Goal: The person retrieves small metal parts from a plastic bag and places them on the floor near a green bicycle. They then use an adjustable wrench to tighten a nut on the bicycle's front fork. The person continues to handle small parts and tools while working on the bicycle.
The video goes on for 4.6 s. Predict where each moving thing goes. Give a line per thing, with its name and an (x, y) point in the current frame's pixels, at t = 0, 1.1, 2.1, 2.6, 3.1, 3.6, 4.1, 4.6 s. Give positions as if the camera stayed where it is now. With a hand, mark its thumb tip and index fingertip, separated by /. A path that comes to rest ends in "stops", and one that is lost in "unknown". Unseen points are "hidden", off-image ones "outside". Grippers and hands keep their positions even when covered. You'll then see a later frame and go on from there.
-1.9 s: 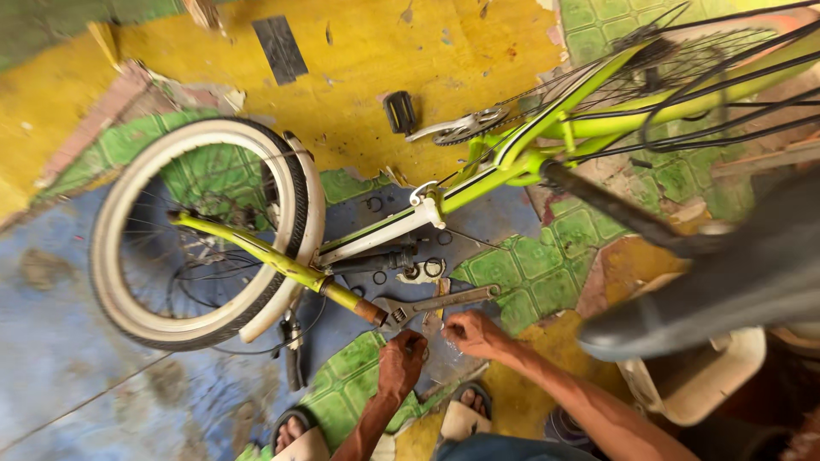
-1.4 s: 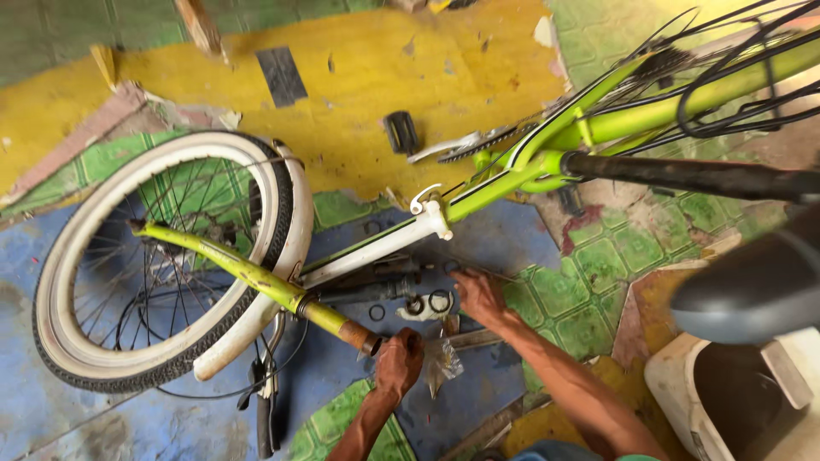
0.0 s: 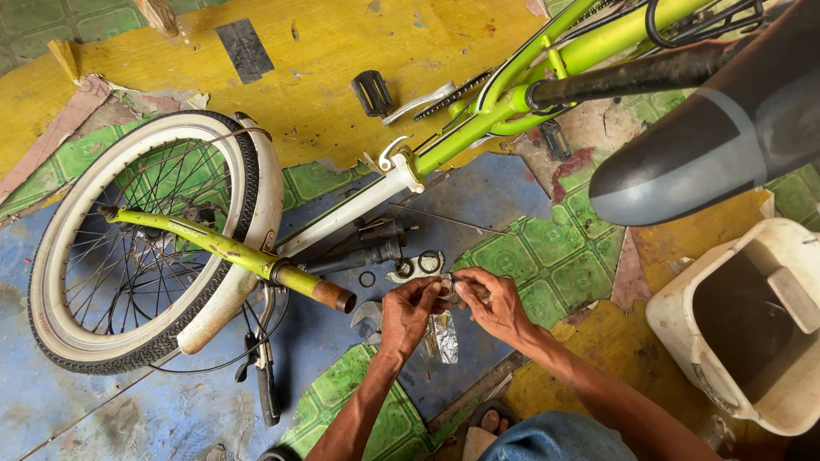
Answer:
small clear plastic bag: (442, 336) (441, 338) (434, 338) (426, 333) (425, 323) (420, 331) (432, 335) hidden
dark metal bearing ring: (447, 287) (442, 289) (429, 294) hidden hidden hidden (434, 290) (449, 294)
left hand: (437, 284)/(442, 281) (436, 289)/(438, 282) (424, 290)/(427, 289) (399, 304)/(401, 308) (391, 310)/(395, 312) (393, 299)/(397, 295) (428, 290)/(434, 282) (443, 293)/(448, 288)
right hand: (458, 289)/(456, 276) (449, 291)/(444, 280) (435, 292)/(433, 286) (383, 192)/(379, 186) (360, 184)/(353, 175) (391, 194)/(393, 192) (433, 280)/(430, 276) (451, 288)/(445, 281)

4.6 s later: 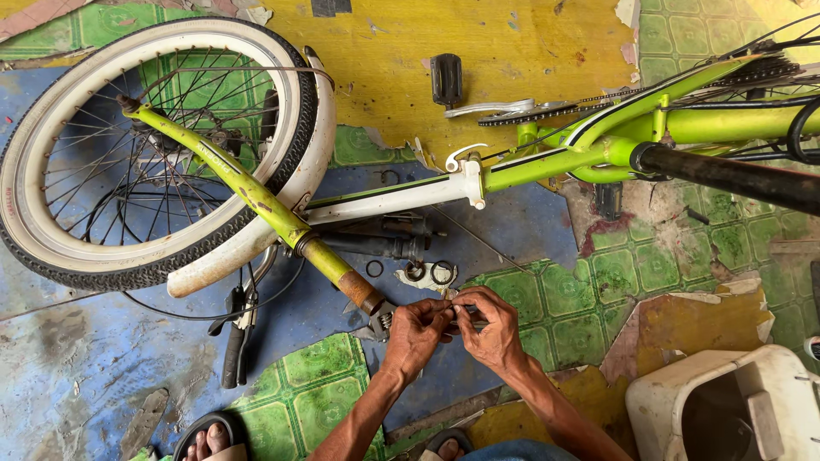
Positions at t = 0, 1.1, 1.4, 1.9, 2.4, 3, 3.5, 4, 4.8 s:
small clear plastic bag: hidden hidden hidden (425, 359) (425, 360) (420, 366) (418, 351) (417, 342) (418, 342)
left hand: (449, 311)/(454, 306) (449, 304)/(456, 308) (451, 307)/(458, 310) (448, 304)/(458, 310) (448, 304)/(458, 311) (451, 313)/(455, 316) (413, 301)/(418, 304) (369, 298)/(378, 304) (393, 286)/(396, 283)
right hand: (459, 308)/(456, 299) (458, 335)/(455, 300) (463, 336)/(459, 305) (462, 338)/(460, 301) (462, 338)/(460, 305) (460, 345)/(459, 311) (434, 293)/(433, 268) (382, 194)/(386, 197) (422, 270)/(424, 267)

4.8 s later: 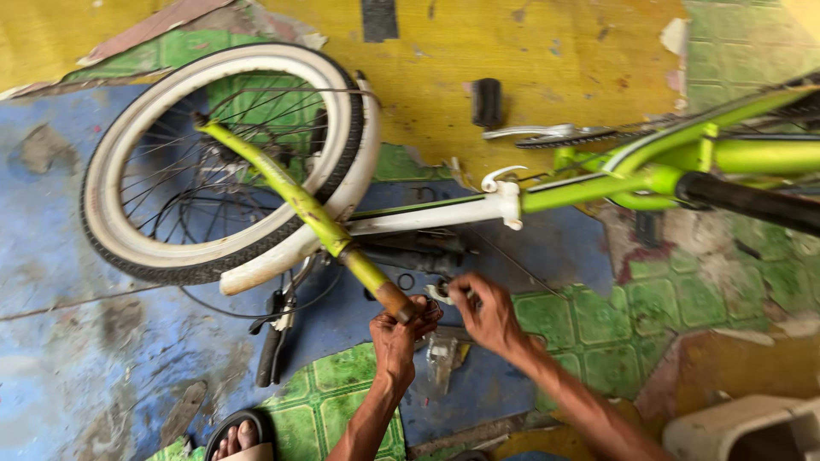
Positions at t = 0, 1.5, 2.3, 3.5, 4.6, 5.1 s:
small clear plastic bag: (442, 359) hidden hidden hidden (453, 390) (454, 390)
left hand: (421, 301)/(424, 298) (502, 320)/(503, 314) (491, 315)/(494, 311) (492, 320)/(498, 323) stops
right hand: (451, 287)/(452, 284) (512, 329)/(508, 328) (514, 334)/(506, 334) (524, 336)/(519, 341) (521, 339)/(514, 342) (518, 338)/(511, 339)

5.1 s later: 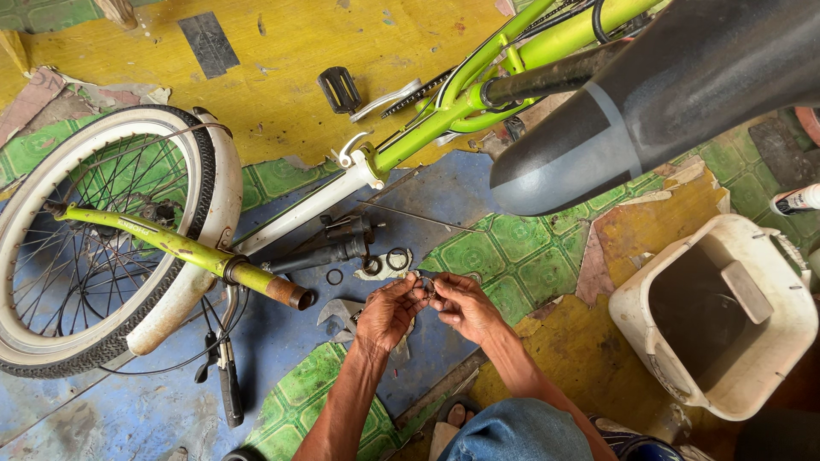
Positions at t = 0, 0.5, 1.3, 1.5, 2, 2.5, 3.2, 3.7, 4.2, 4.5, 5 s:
small clear plastic bag: (401, 347) (402, 349) (401, 347) (401, 347) (401, 349) (402, 350) (402, 354) (400, 345) (398, 336) (396, 335) (394, 328)
dark metal bearing ring: (424, 286) (426, 286) (425, 282) (424, 282) (426, 287) (430, 290) (428, 308) (433, 319) (443, 322) stops
left hand: (411, 274)/(417, 279) (412, 276)/(418, 281) (408, 270)/(415, 274) (407, 270)/(415, 276) (403, 269)/(418, 278) (401, 271)/(425, 276) (420, 296)/(428, 295) (423, 305)/(429, 309) (390, 302)/(387, 298) (378, 301)/(376, 298) (366, 307)/(365, 305)
right hand: (436, 279)/(431, 282) (436, 277)/(432, 280) (446, 275)/(434, 281) (431, 299)/(430, 270) (422, 302)/(424, 271) (422, 306)/(428, 274) (418, 321)/(423, 290) (422, 325)/(426, 296) (432, 329)/(438, 301) (399, 283)/(394, 271) (361, 267)/(357, 263)

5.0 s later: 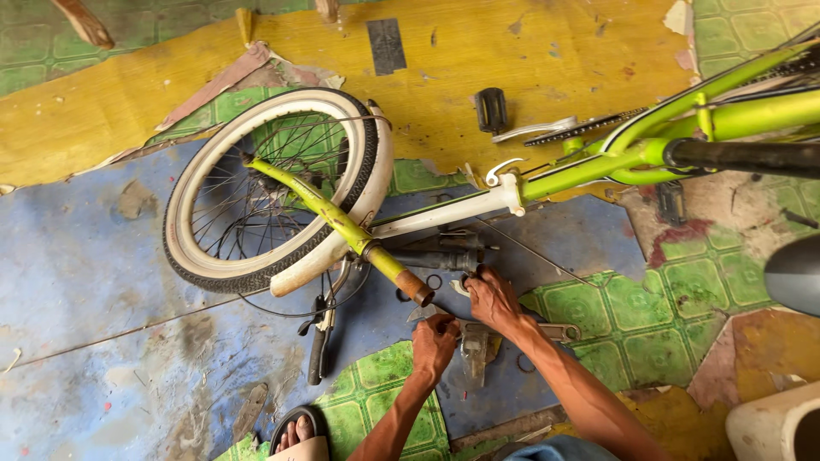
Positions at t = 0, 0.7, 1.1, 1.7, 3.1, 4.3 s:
left hand: (456, 320)/(454, 317) (461, 314)/(458, 306) (469, 296)/(463, 284) (462, 296)/(462, 288) (509, 377)/(512, 356) (509, 381)/(512, 360)
right hand: (464, 281)/(461, 275) (512, 274)/(509, 269) (526, 351)/(527, 342) (512, 344)/(513, 343) (522, 359)/(517, 348) (520, 355)/(513, 344)

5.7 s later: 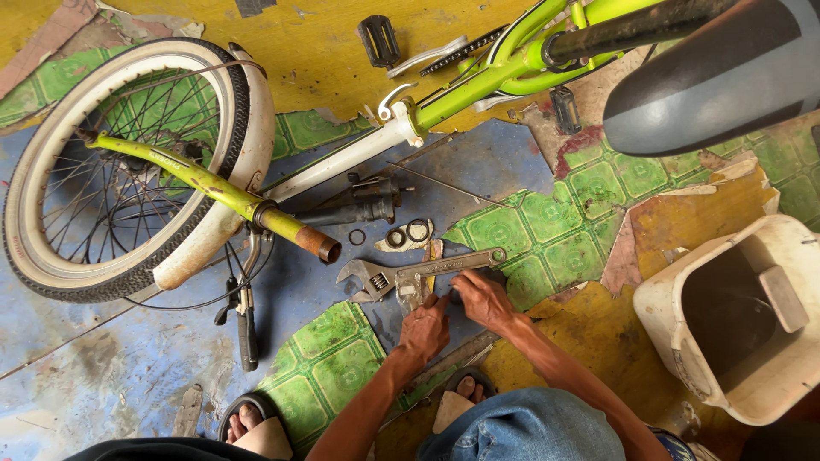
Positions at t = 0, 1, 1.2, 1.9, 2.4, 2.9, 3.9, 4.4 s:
small clear plastic bag: (411, 291) (425, 277) (435, 254) (409, 247) (422, 316) (442, 335) hidden hidden
left hand: (447, 316)/(450, 292) (425, 263)/(430, 260) (445, 257)/(443, 259) (418, 261)/(419, 257) (414, 309)/(430, 293) (428, 330)/(455, 302) stops
right hand: (452, 284)/(446, 276) (434, 247)/(434, 247) (448, 237)/(449, 231) (447, 282)/(446, 280) (460, 287)/(462, 283) (452, 288)/(451, 283) (462, 292)/(448, 278) (459, 289)/(442, 274)

